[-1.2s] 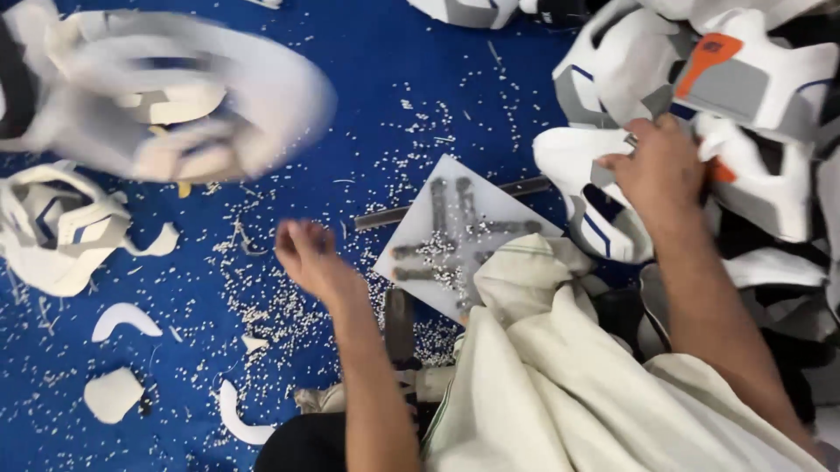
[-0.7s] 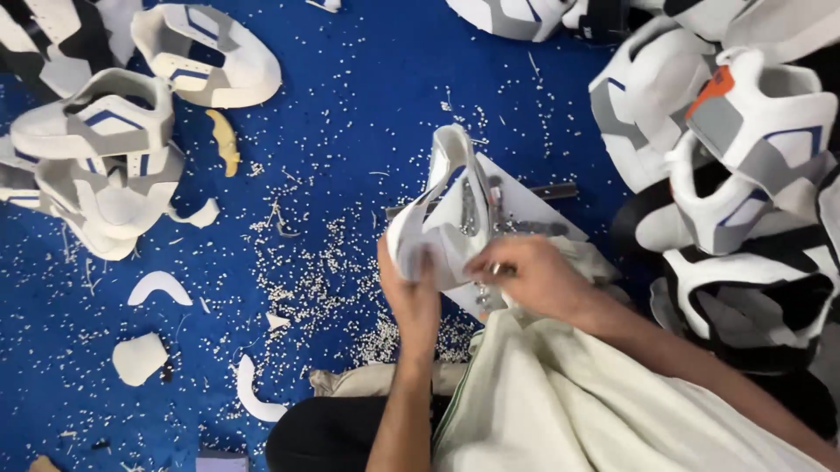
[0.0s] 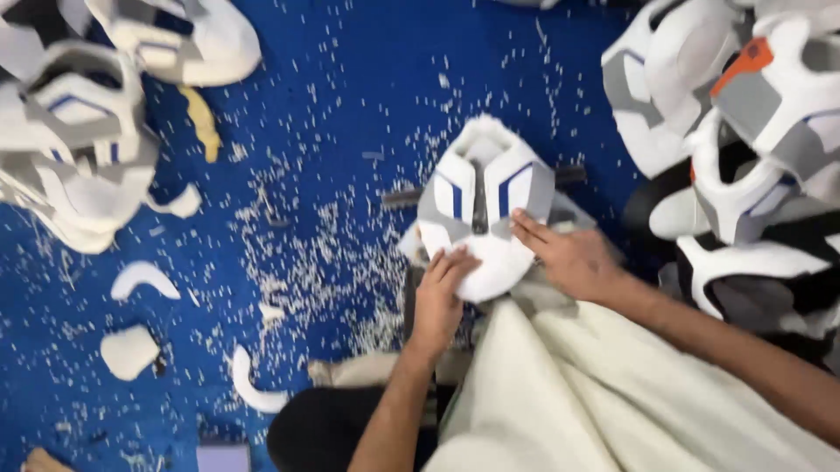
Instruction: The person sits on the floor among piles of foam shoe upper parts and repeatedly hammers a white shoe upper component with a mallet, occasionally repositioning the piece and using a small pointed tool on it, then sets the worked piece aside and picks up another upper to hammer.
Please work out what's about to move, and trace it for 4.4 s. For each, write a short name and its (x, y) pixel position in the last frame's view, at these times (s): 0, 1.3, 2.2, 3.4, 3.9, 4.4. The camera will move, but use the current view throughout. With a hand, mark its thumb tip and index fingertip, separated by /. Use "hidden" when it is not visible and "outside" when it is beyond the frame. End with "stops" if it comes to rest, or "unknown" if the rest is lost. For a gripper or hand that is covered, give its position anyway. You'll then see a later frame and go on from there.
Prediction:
flat metal bar mallet with wrapped handle: (412, 308) (419, 322) (383, 456) (456, 310) (408, 379) (375, 303)
small metal hole punch: hidden (487, 215) (494, 199) (496, 208) (498, 180) (514, 161)
left hand: (452, 270)/(479, 256) (456, 391)/(396, 329) (467, 387)/(423, 376) (490, 316)/(463, 301) (472, 323)/(448, 313) (478, 347)/(439, 329)
right hand: (536, 239)/(514, 222) (485, 226)/(481, 225) (488, 198)/(484, 204) (497, 207)/(483, 205) (491, 187)/(486, 189) (509, 150)/(505, 157)

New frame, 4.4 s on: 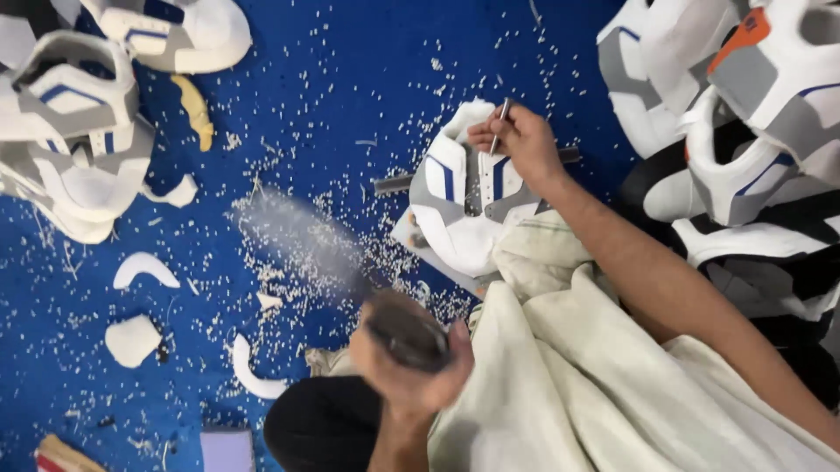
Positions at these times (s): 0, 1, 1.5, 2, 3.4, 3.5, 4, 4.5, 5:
white shoe upper with grey panels and blue stripes: (475, 187) (475, 187) (475, 187) (475, 187) (475, 187) (475, 187) (475, 187) (475, 187) (91, 46)
flat metal bar mallet with wrapped handle: (354, 282) (340, 459) (396, 276) (442, 256) (357, 397) (424, 270) (378, 394) (409, 350) (416, 318)
small metal hole punch: (500, 126) (453, 175) (461, 162) hidden (454, 138) (446, 166) (457, 132) (566, 110) hidden
left hand: (461, 320)/(420, 304) (429, 414)/(372, 394) (445, 317)/(417, 310) (455, 303)/(431, 291) (436, 312)/(402, 307) (436, 285)/(416, 280) (449, 301)/(422, 290) (409, 301)/(382, 288) (303, 213)/(296, 209)
right hand: (495, 115)/(491, 123) (448, 184)/(442, 186) (453, 162)/(450, 167) (460, 200)/(446, 192) (445, 143)/(441, 145) (448, 164)/(438, 159) (450, 137)/(447, 138) (552, 128)/(538, 113) outside

